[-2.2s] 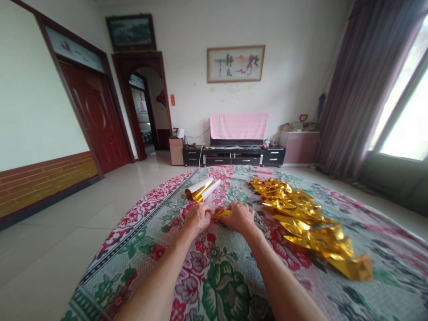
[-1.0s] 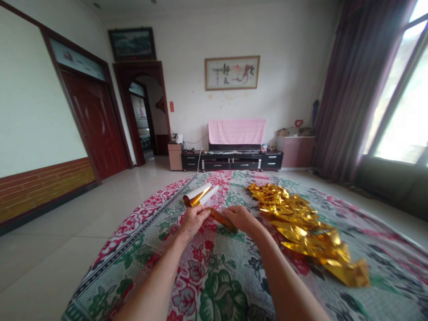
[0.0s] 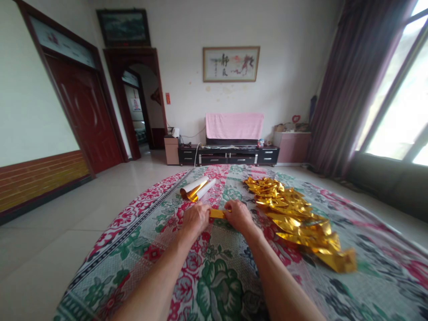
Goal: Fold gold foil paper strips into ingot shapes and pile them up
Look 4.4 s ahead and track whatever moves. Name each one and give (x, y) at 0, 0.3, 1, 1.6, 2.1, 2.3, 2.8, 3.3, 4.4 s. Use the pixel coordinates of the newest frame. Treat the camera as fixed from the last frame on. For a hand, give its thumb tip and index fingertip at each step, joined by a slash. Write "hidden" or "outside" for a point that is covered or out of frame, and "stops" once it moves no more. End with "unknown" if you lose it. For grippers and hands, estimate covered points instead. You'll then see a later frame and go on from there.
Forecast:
gold foil paper sheet: (216, 214) (217, 214) (217, 214) (221, 214) (217, 218) (216, 218) (217, 223) (210, 223) (226, 198)
left hand: (208, 209)/(210, 211) (211, 211)/(209, 212) (209, 214)/(209, 212) (209, 203)/(212, 200) (211, 202)/(213, 200) (209, 201)/(210, 199) (210, 204)/(211, 200) (210, 203)/(210, 199) (221, 209)/(221, 196)
right hand: (229, 211)/(225, 209) (227, 212)/(223, 215) (230, 215)/(222, 216) (223, 204)/(223, 214) (219, 211)/(212, 206) (218, 210)/(212, 206) (217, 204)/(213, 209) (215, 206)/(212, 210) (230, 197)/(232, 193)

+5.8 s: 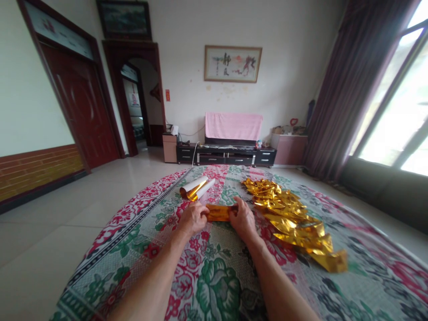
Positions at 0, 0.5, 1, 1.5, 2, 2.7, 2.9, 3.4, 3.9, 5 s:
gold foil paper sheet: (218, 213) (216, 212) (213, 212) (212, 198) (212, 205) (216, 208) (218, 210) (218, 210) (218, 211) (215, 213)
left hand: (203, 215)/(210, 214) (203, 215)/(208, 215) (202, 214)/(208, 212) (205, 197)/(209, 193) (208, 199)/(211, 195) (210, 201)/(214, 202) (212, 199)/(216, 202) (209, 194)/(214, 196) stops
right hand: (233, 211)/(232, 199) (228, 211)/(224, 200) (224, 208)/(219, 207) (218, 199)/(215, 199) (215, 201)/(211, 201) (219, 196)/(217, 200) (219, 193)/(217, 196) (215, 192)/(214, 194) (215, 193)/(213, 194) (212, 200)/(210, 194)

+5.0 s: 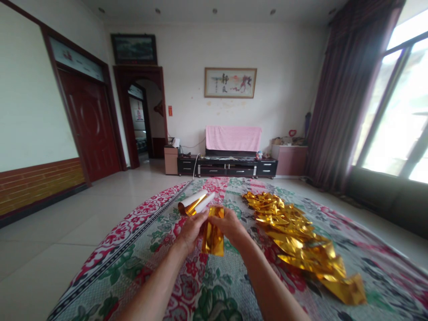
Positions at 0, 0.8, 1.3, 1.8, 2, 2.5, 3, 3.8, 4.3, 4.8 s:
gold foil paper sheet: (214, 231) (214, 231) (214, 233) (219, 230) (219, 230) (219, 230) (219, 229) (225, 224) stops
right hand: (210, 216)/(208, 210) (211, 213)/(209, 210) (212, 209)/(210, 211) (218, 204)/(217, 207) (219, 204)/(217, 207) (220, 204)/(218, 206) (221, 203)/(219, 205) (229, 199)/(226, 200) (230, 199)/(226, 200) (231, 203)/(227, 205)

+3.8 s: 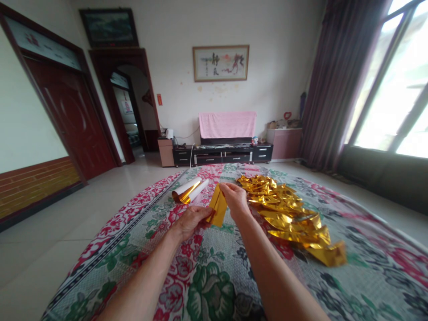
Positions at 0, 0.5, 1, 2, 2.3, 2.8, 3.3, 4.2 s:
gold foil paper sheet: (217, 207) (217, 207) (218, 209) (219, 220) (218, 221) (219, 222) (219, 223) (219, 226)
left hand: (213, 208)/(215, 217) (214, 209)/(213, 218) (216, 211)/(213, 219) (216, 223)/(216, 224) (216, 224)/(216, 228) (216, 225)/(216, 228) (216, 225)/(215, 229) (213, 227)/(214, 226)
right hand: (221, 183)/(218, 185) (221, 183)/(218, 184) (222, 186)/(220, 190) (224, 202)/(222, 205) (223, 205)/(222, 204) (222, 206)/(217, 208) (217, 208)/(219, 208) (217, 212)/(218, 208)

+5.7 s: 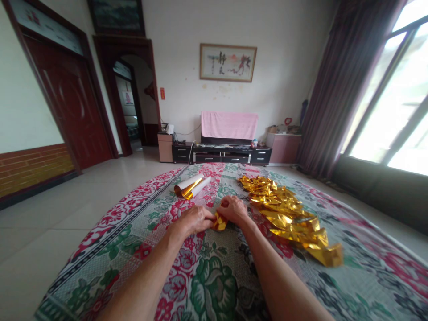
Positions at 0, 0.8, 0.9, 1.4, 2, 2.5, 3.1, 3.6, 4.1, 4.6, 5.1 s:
gold foil paper sheet: (219, 221) (220, 218) (220, 218) (222, 215) (220, 216) (222, 216) (223, 216) (222, 217) (220, 216) (219, 216) (215, 211)
left hand: (213, 225)/(215, 225) (213, 224)/(215, 225) (213, 224)/(215, 224) (213, 224)/(218, 221) (213, 224)/(218, 222) (212, 223)/(215, 223) (217, 215)/(218, 216) (216, 214)/(223, 216) (216, 213)/(223, 215) (217, 206)/(223, 204) (219, 206)/(218, 198)
right hand: (220, 208)/(222, 205) (225, 202)/(224, 203) (226, 200)/(225, 202) (237, 208)/(234, 202) (233, 211)/(229, 211) (234, 212)/(229, 208) (236, 213)/(233, 206) (233, 211)/(230, 212) (231, 215)/(225, 211) (227, 216)/(222, 207) (225, 216)/(218, 203)

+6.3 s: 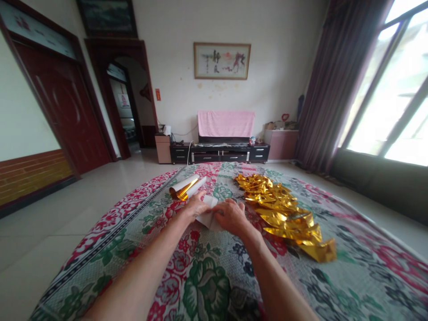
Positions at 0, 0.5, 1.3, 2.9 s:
gold foil paper sheet: (209, 212) (210, 214) (216, 218) (213, 216)
left hand: (212, 209)/(207, 192) (212, 208)/(211, 193) (211, 213)/(217, 217) (209, 212)/(214, 213)
right hand: (219, 214)/(211, 215) (216, 216)/(211, 217) (227, 210)/(225, 203) (217, 217)/(214, 214)

